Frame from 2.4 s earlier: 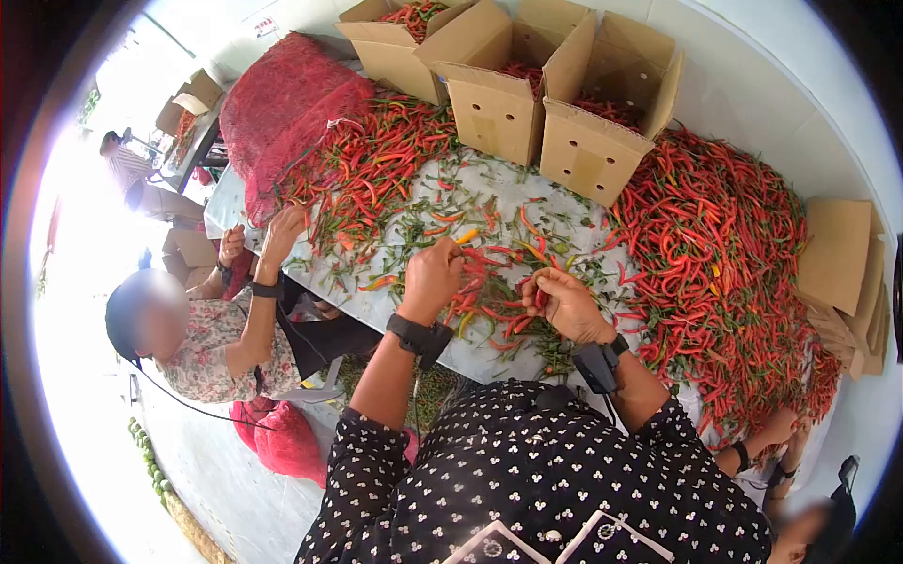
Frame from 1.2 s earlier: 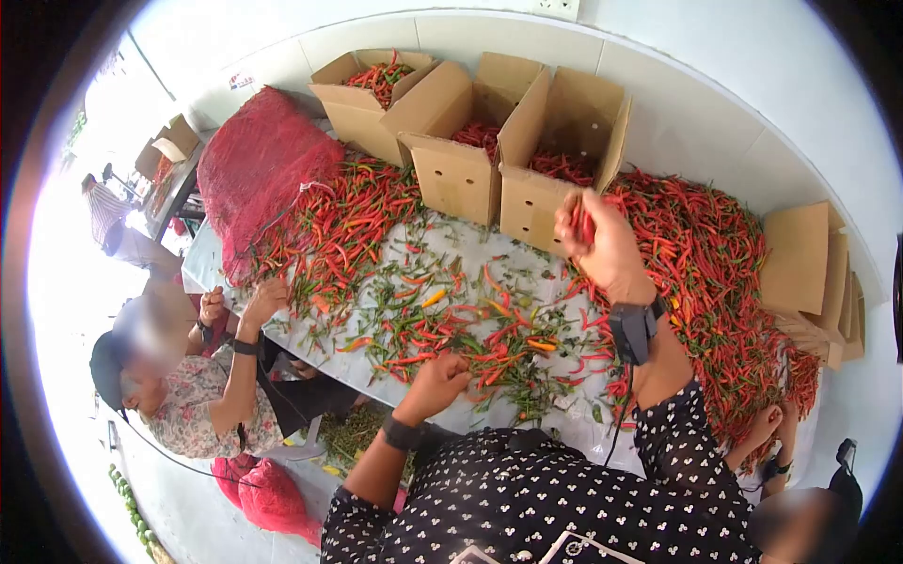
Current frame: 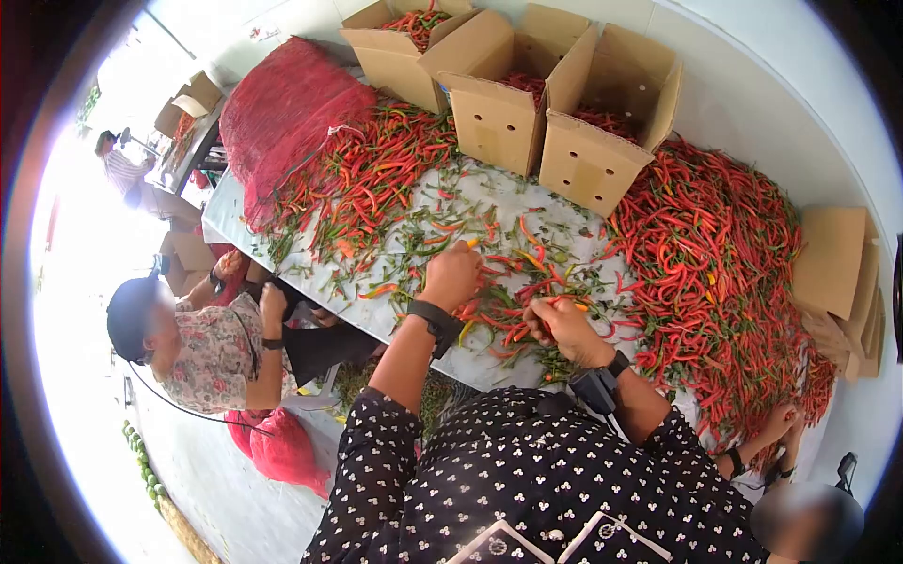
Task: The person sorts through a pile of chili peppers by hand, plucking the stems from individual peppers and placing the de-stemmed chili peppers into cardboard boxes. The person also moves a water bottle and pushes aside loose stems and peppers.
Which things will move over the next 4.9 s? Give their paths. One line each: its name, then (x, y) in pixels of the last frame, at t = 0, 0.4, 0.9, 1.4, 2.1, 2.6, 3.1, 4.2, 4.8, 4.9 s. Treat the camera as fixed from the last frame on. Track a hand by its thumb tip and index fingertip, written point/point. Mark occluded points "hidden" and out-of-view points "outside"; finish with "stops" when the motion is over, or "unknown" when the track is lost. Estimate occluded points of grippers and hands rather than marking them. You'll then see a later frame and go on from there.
large bunch of red chili peppers: (543, 319) (533, 308) (533, 289) (527, 294) (536, 315) (525, 317) (522, 290) (539, 304) (564, 313) (566, 311)
left hand: (479, 267)/(474, 268) (473, 275)/(471, 270) (499, 295)/(504, 288) (481, 289)/(482, 281) (455, 291)/(456, 284) (460, 293)/(462, 281) (482, 281)/(490, 284) (515, 296)/(514, 295) (508, 265)/(507, 261) (512, 269)/(509, 265)
right hand: (534, 300)/(527, 320) (525, 296)/(517, 310) (525, 279)/(519, 278) (511, 289)/(509, 284) (534, 298)/(529, 309) (517, 304)/(513, 312) (508, 290)/(503, 286) (524, 306)/(522, 309) (560, 300)/(547, 296) (564, 299)/(551, 294)

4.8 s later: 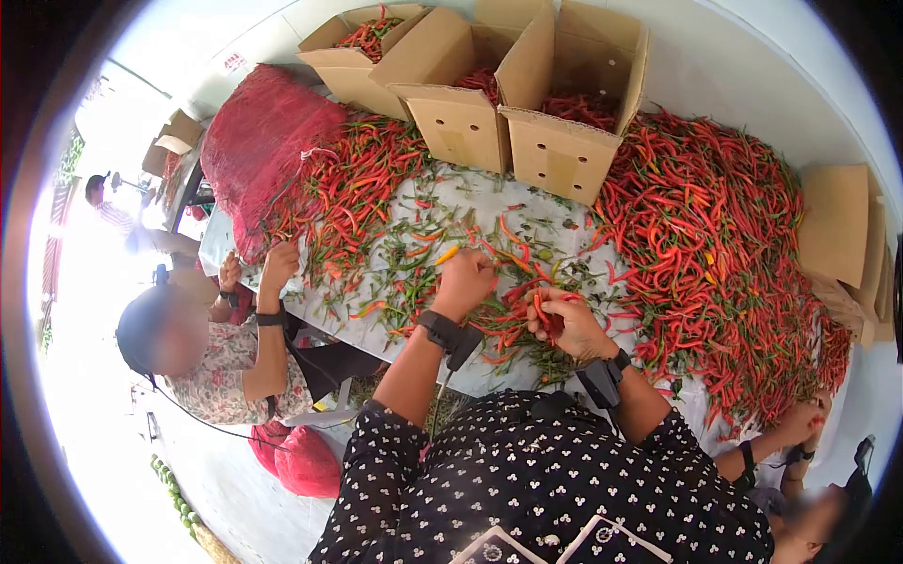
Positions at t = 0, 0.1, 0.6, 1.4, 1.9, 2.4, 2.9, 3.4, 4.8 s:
large bunch of red chili peppers: (549, 314) (550, 313) (536, 304) (530, 326) (497, 300) (509, 299) (488, 291) stops
left hand: (489, 270)/(489, 266) (494, 273)/(491, 269) (511, 290)/(507, 299) (426, 300)/(431, 286) (449, 291)/(448, 291) (438, 272)/(432, 271) (443, 257)/(437, 264) (460, 283)/(453, 289) (453, 302)/(448, 302)
right hand: (544, 302)/(530, 299) (547, 301)/(534, 297) (521, 308)/(522, 307) (526, 308)/(518, 307) (480, 297)/(479, 295) (502, 269)/(498, 285) (465, 289)/(466, 289) (462, 299)/(465, 296) (471, 302)/(489, 296)

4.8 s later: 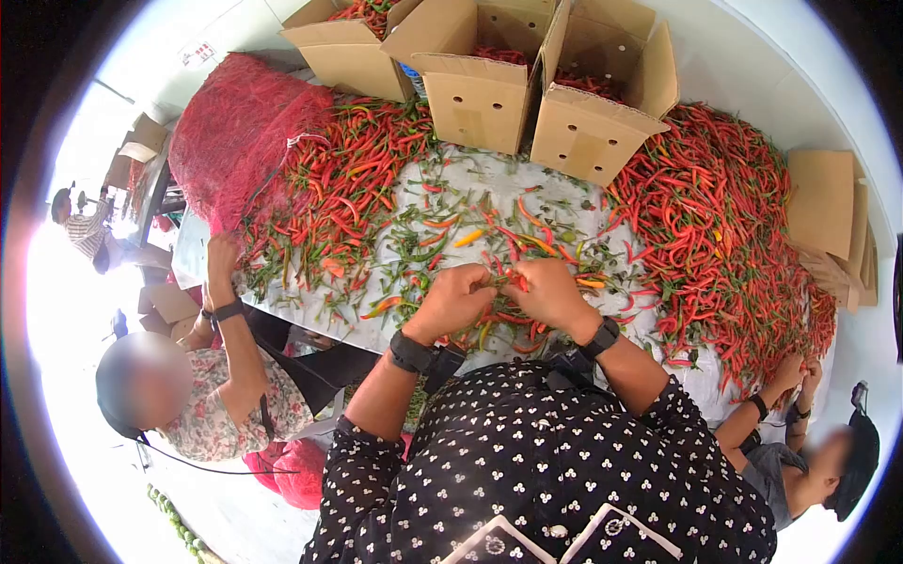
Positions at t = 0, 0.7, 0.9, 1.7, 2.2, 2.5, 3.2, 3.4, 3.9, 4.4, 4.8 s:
large bunch of red chili peppers: (519, 281) (560, 277) (554, 271) (544, 265) (540, 270) (540, 275) (520, 272) (529, 271) (535, 273) (552, 272) (544, 271)
left hand: (491, 291)/(483, 293) (494, 254)/(497, 252) (493, 253)/(499, 248) (490, 255)/(489, 248) (481, 282)/(473, 275) (479, 281)/(475, 270) (496, 264)/(495, 269) (483, 260)/(479, 274) (481, 288)/(472, 286) (494, 291)/(485, 279) (496, 280)/(491, 287)
right hand: (508, 291)/(526, 283) (543, 268)/(537, 271) (532, 270)/(531, 270) (522, 266)/(520, 264) (527, 258)/(525, 263) (528, 261)/(530, 270) (500, 281)/(504, 280) (509, 283)/(515, 284) (515, 274)/(513, 276) (541, 253)/(539, 262) (520, 271)/(519, 268)

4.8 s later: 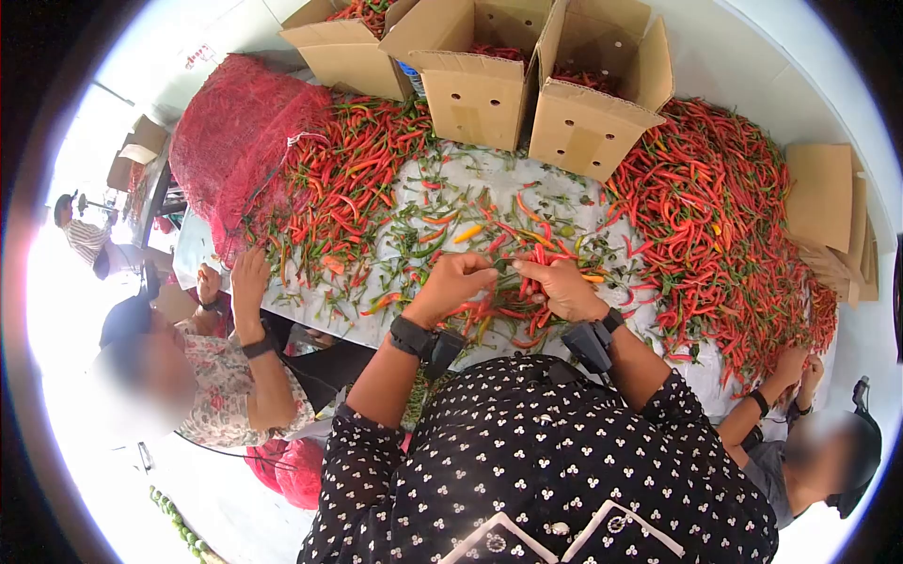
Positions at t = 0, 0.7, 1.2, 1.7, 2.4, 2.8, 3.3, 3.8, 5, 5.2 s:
large bunch of red chili peppers: (542, 265) (527, 267) (529, 261) (580, 282) (671, 422) (625, 314) (557, 264) (559, 270) (524, 284) (539, 275)
left hand: (494, 274)/(490, 281) (479, 248)/(475, 247) (479, 252)/(474, 265) (460, 253)/(443, 260) (512, 291)/(507, 285) (521, 305)/(519, 299) (523, 288)/(516, 285) (480, 294)/(464, 292) (487, 262)/(484, 274) (481, 285)/(469, 283)
right hand: (518, 265)/(517, 263) (505, 277)/(502, 275) (507, 272)/(504, 260) (556, 294)/(557, 299) (657, 424)/(658, 430) (606, 315)/(600, 313) (539, 266)/(538, 269) (552, 247)/(548, 256) (506, 294)/(503, 292) (524, 267)/(520, 266)

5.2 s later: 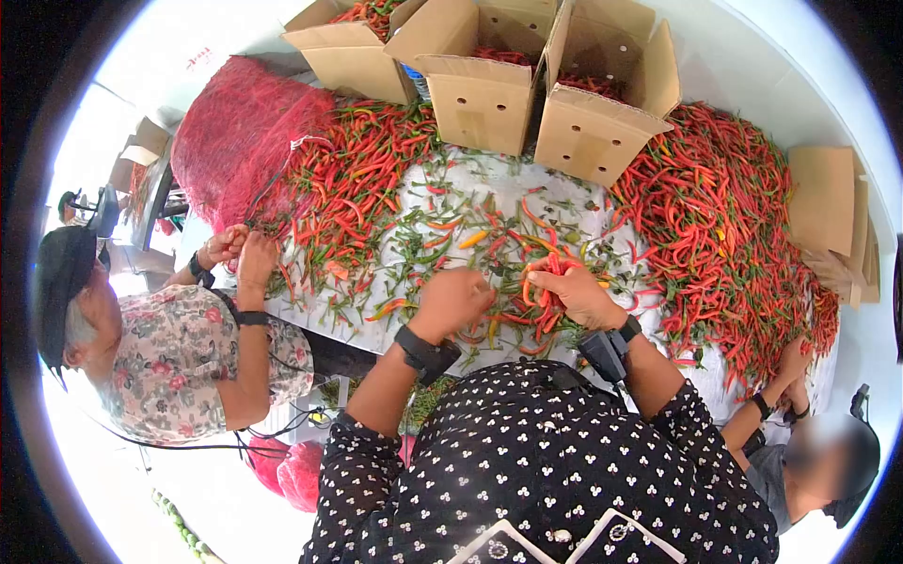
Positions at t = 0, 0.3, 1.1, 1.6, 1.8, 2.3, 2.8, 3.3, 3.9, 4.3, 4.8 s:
large bunch of red chili peppers: (546, 282) (543, 284) (673, 110) (717, 268) (752, 242) (553, 191) (557, 266) (535, 287) (516, 285) (557, 281) (574, 287)
single red-orange chili pepper: hidden hidden (482, 257) (477, 274) (493, 270) (475, 255) hidden hidden hidden hidden hidden
left hand: (487, 291)/(475, 290) (489, 295)/(479, 293) (471, 270)/(475, 268) (471, 276)/(480, 275) (486, 270)/(493, 275) (466, 266)/(473, 266) (471, 298)/(470, 288) (471, 282)/(472, 272) (490, 275)/(490, 285) (475, 264)/(469, 256) (506, 309)/(499, 301)
right hand: (532, 274)/(527, 272) (526, 279)/(524, 279) (661, 81)/(647, 73) (710, 255)/(702, 252) (746, 234)/(737, 230) (536, 179)/(532, 177) (544, 241)/(542, 251) (511, 289)/(511, 290) (499, 304)/(505, 294) (541, 276)/(537, 273) (566, 270)/(561, 267)

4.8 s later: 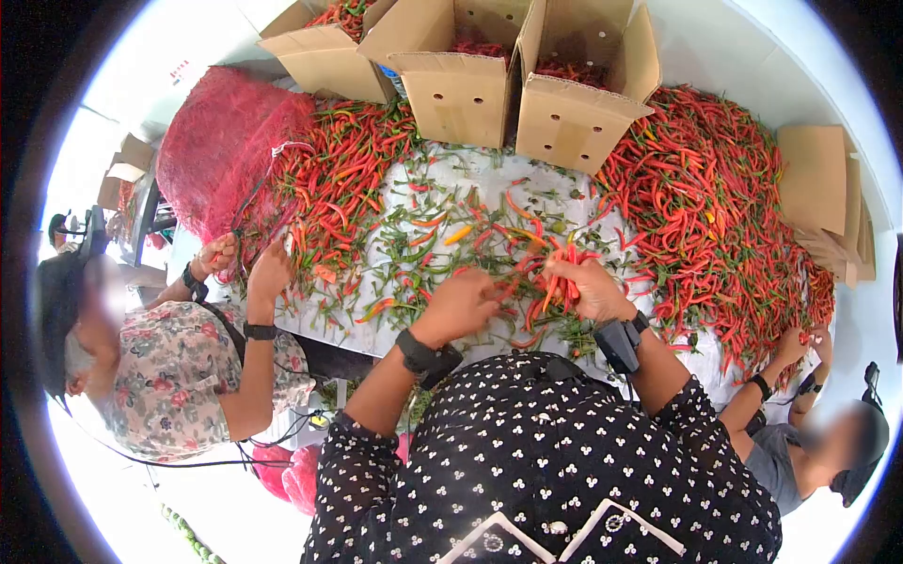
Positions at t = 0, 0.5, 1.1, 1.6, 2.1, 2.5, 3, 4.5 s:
large bunch of red chili peppers: (562, 278) (526, 284) (529, 284) (523, 274) (539, 190) (488, 220) (460, 27) hidden
yellow-orange chili pepper: (583, 272) (583, 272) (583, 272) (583, 272) (583, 272) (583, 272) (583, 272) (619, 283)
left hand: (494, 304)/(486, 296) (500, 289)/(489, 287) (493, 265)/(483, 277) (456, 241)/(454, 260) (467, 254)/(463, 262) (454, 243)/(460, 253) (428, 278)/(433, 285) (566, 272)/(561, 266)
right hand: (551, 261)/(547, 259) (509, 279)/(506, 280) (505, 278)/(500, 277) (497, 269)/(490, 268) (500, 179)/(493, 174) (453, 221)/(451, 220) outside (622, 279)/(618, 277)

